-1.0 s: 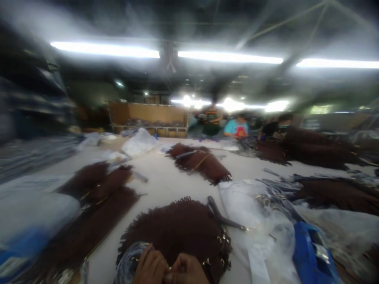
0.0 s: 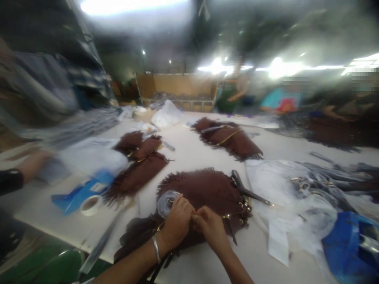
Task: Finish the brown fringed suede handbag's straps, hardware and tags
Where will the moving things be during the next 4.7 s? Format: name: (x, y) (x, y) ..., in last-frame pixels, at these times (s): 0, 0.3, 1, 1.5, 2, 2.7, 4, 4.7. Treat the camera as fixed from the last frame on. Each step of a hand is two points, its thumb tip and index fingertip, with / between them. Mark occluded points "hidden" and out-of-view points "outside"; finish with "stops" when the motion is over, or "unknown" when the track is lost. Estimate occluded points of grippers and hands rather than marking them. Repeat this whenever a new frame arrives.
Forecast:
brown fringed suede handbag: (200, 196) (200, 195) (200, 191) (201, 189) (203, 189) (201, 192) (202, 190) (204, 206)
coiled strap in plastic wrap: (168, 204) (168, 204) (168, 204) (168, 204) (168, 204) (168, 204) (168, 204) (172, 211)
left hand: (192, 212)/(195, 215) (191, 213)/(195, 216) (187, 213)/(193, 214) (189, 209)/(193, 215) (192, 215)/(193, 219) (193, 212)/(193, 219) (192, 211)/(194, 219) (165, 204)/(167, 199)
right hand: (194, 213)/(197, 218) (197, 215)/(195, 220) (200, 219)/(197, 220) (197, 219)/(197, 218) (196, 214)/(197, 215) (197, 214)/(199, 215) (196, 215)/(197, 213) (202, 241)/(201, 243)

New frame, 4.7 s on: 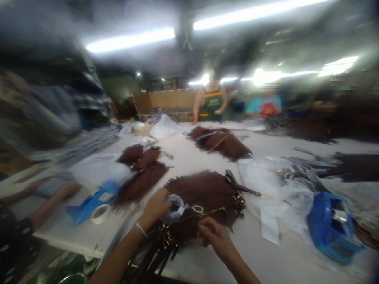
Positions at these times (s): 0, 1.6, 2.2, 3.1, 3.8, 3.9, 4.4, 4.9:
brown fringed suede handbag: (200, 197) (200, 190) (200, 191) (199, 190) (197, 191) (197, 190) (194, 194) (198, 198)
left hand: (168, 201)/(170, 198) (184, 204)/(188, 202) (194, 205)/(193, 208) (216, 201)/(223, 198) (225, 207)/(221, 193) (225, 208)/(220, 193) (226, 200)/(223, 195) (268, 233)/(278, 227)

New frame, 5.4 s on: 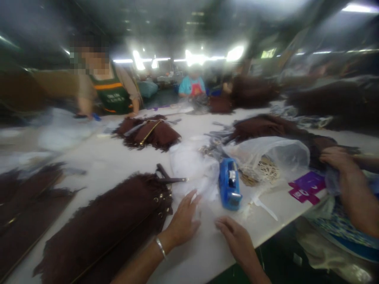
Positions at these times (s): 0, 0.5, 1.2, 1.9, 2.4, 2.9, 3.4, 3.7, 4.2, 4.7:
small translucent wrapping sheet: (204, 221) (182, 249) outside outside outside outside outside outside outside outside
left hand: (199, 223)/(203, 198) (177, 260)/(173, 257) outside outside outside outside outside outside outside outside
right hand: (219, 223)/(217, 228) (185, 244)/(187, 246) outside outside outside outside outside outside outside outside

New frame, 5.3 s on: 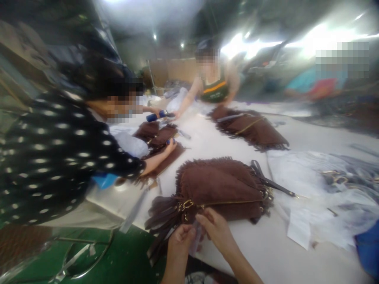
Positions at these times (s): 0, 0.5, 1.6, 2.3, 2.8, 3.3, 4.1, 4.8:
small translucent wrapping sheet: (197, 233) (198, 227) (203, 218) (205, 219) (206, 218) (207, 222) (205, 222) (205, 218)
left hand: (195, 228)/(195, 230) (197, 223)/(196, 224) (202, 214)/(200, 216) (203, 208)/(202, 211) (204, 209)/(204, 212) unknown
right hand: (199, 214)/(202, 221) (206, 209)/(202, 208) (209, 210)/(207, 219) (211, 209)/(208, 211) (210, 209)/(206, 213) (211, 211)/(209, 218) (209, 215)/(208, 216) (208, 215)/(207, 218)

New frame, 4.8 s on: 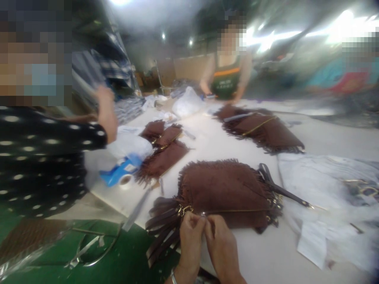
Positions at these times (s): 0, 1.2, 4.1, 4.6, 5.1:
right hand: (208, 221)/(207, 224) (206, 219)/(206, 224) outside outside outside

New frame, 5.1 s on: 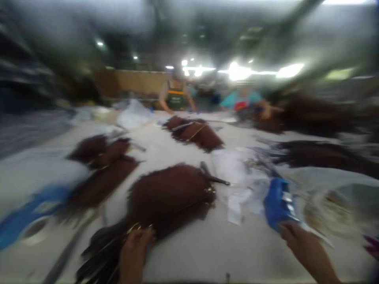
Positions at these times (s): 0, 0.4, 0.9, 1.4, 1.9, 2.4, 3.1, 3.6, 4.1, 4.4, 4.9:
small translucent wrapping sheet: hidden (148, 243) (143, 247) (146, 245) (143, 247) (146, 248) (149, 251) (152, 251) (151, 253) (150, 253) (148, 258)
right hand: (276, 227)/(276, 231) (162, 235)/(161, 242) (148, 231)/(143, 240) (152, 231)/(146, 231) (155, 232)/(145, 233) (149, 239)/(146, 242) (147, 246)/(147, 244) (150, 243)/(150, 243) (150, 245)/(153, 238) (149, 244)/(154, 237) (147, 248)/(155, 243)

